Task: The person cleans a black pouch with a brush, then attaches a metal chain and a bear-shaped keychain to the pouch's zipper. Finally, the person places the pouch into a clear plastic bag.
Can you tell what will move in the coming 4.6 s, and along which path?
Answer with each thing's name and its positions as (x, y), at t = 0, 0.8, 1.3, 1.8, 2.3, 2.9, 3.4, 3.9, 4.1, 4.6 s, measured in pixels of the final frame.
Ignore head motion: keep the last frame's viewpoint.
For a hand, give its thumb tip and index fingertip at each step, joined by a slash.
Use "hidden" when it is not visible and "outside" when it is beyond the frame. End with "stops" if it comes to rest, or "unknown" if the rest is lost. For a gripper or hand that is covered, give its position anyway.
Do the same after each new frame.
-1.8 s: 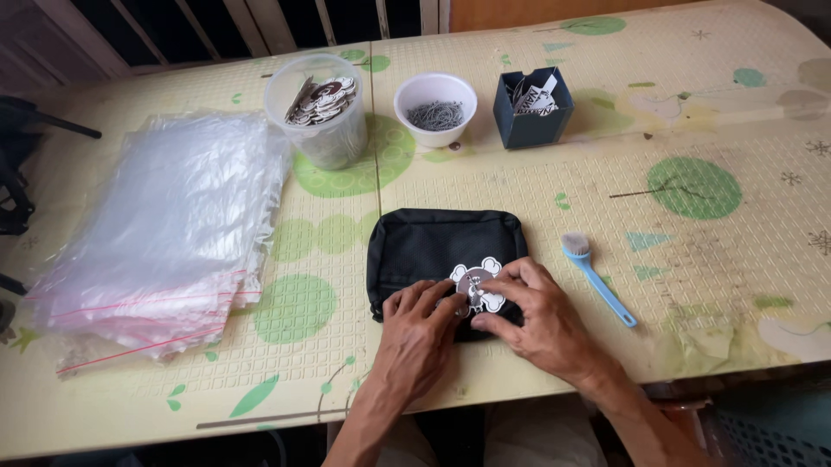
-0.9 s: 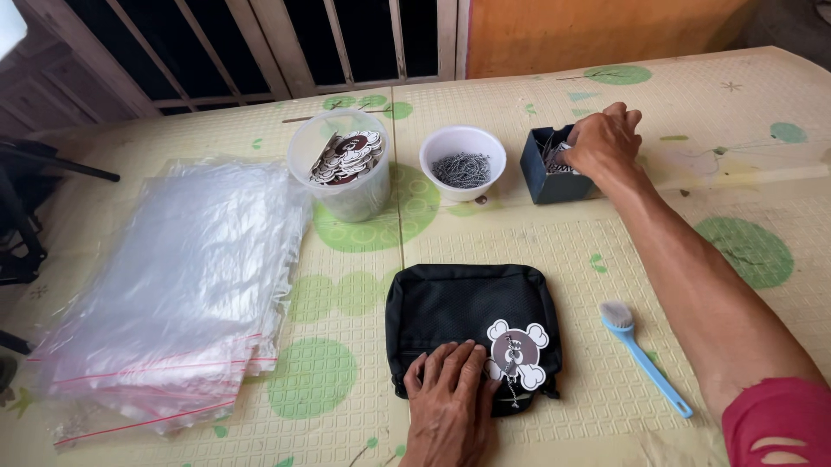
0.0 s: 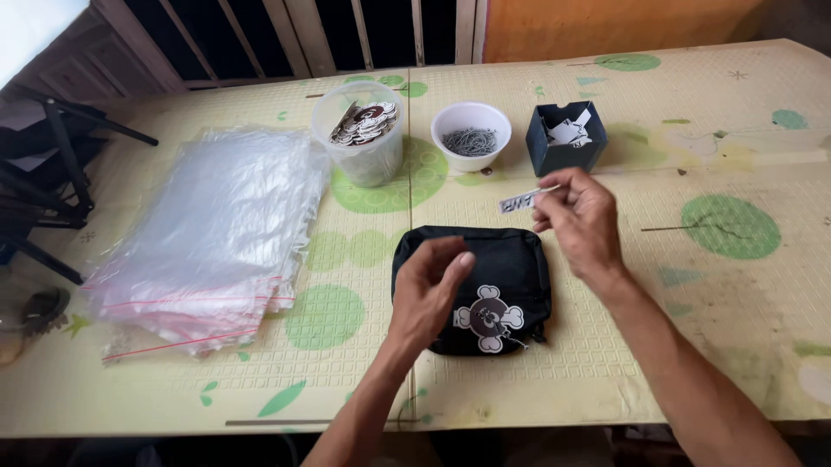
black zippered pouch: (473, 288) (473, 288) (473, 288) (473, 288) (473, 288) (469, 287) (474, 289) (477, 295) (531, 324) (531, 324)
white NAWRI label: (522, 201) (478, 246) (477, 250) (469, 253) (453, 267) (445, 281) (447, 283) (446, 288) (504, 313) (504, 313)
clear zip bag with red seal: hidden hidden hidden hidden hidden hidden hidden (217, 241) (221, 238) (296, 261)
bear-shaped keychain tag: (488, 318) (488, 318) (488, 318) (488, 318) (488, 318) (487, 318) (492, 320) (500, 322) (559, 355) (559, 355)
left hand: (473, 257)/(464, 238) (461, 245)/(459, 234) (452, 245)/(455, 241) (451, 245)/(456, 241) (414, 234)/(398, 224) (406, 278)/(400, 265) (404, 277)/(399, 265) (195, 263)/(207, 269) (197, 269)/(205, 267) (297, 232)/(287, 245)
right hand: (539, 196)/(541, 184) (479, 253)/(480, 234) (482, 255)/(481, 237) (476, 261)/(472, 245) (471, 272)/(473, 264) (481, 273)/(483, 257) (544, 275)/(545, 253) (547, 277)/(545, 259) (548, 279)/(547, 260) (596, 300)/(595, 280)

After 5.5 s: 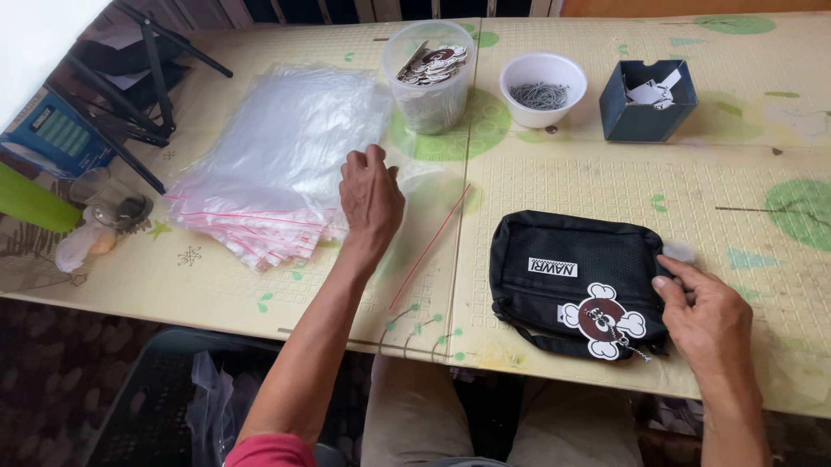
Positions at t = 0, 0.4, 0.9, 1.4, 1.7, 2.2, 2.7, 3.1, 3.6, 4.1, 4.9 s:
black zippered pouch: (578, 284) (578, 284) (578, 284) (578, 284) (578, 284) (578, 284) (602, 260) (571, 257) (562, 265) (539, 266) (519, 265)
white NAWRI label: (553, 267) (553, 267) (553, 267) (553, 267) (553, 267) (553, 267) (571, 242) (545, 245) (534, 256) (512, 255) (494, 249)
clear zip bag with red seal: (390, 214) (409, 231) (414, 236) (421, 231) (425, 229) (417, 231) (429, 229) stops
bear-shaped keychain tag: (602, 319) (602, 319) (602, 319) (602, 319) (602, 319) (602, 319) (634, 304) (603, 304) (597, 304) (568, 298) (530, 303)
left hand: (391, 168)/(381, 163) (454, 249)/(432, 244) (459, 211)/(464, 200) (477, 214)/(483, 206) (472, 216)/(484, 211) (460, 217)/(466, 206) (474, 230)/(506, 203) (489, 240)/(511, 211) (469, 232)/(500, 191) (489, 240)/(504, 206) (479, 243)/(491, 216)
right hand: (663, 282)/(661, 261) (663, 281)/(662, 259) (662, 280)/(661, 260) (543, 285)/(539, 264) (478, 270)/(482, 240) (475, 309)/(497, 264) (561, 277)/(557, 266) (531, 291)/(512, 286) (515, 301)/(499, 301) (476, 290)/(468, 288) (544, 330)/(575, 271)

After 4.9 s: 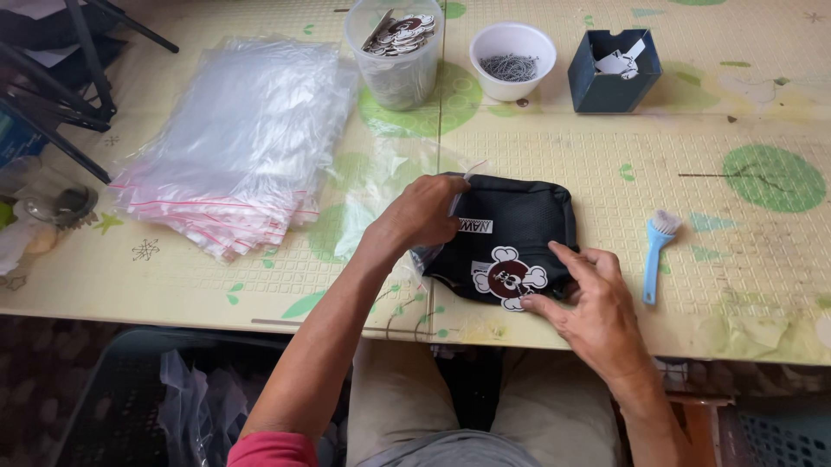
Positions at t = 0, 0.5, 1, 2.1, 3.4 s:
black zippered pouch: (497, 240) (489, 231) (471, 226) (473, 224) (480, 213)
white NAWRI label: (471, 226) (466, 218) (460, 212) (451, 211) (457, 202)
clear zip bag with red seal: (403, 210) (405, 208) (399, 205) (429, 210) (460, 212)
bear-shaped keychain tag: (509, 278) (492, 267) (474, 263) (491, 273) (503, 253)
left hand: (456, 220)/(467, 192) (450, 215)/(464, 194) (456, 207)/(465, 188) (527, 222)/(520, 213) (371, 227)/(349, 203)
right hand: (524, 303)/(552, 243) (508, 284)/(545, 241) (511, 257)/(533, 237) (523, 251)/(540, 238) (554, 221)/(550, 218)

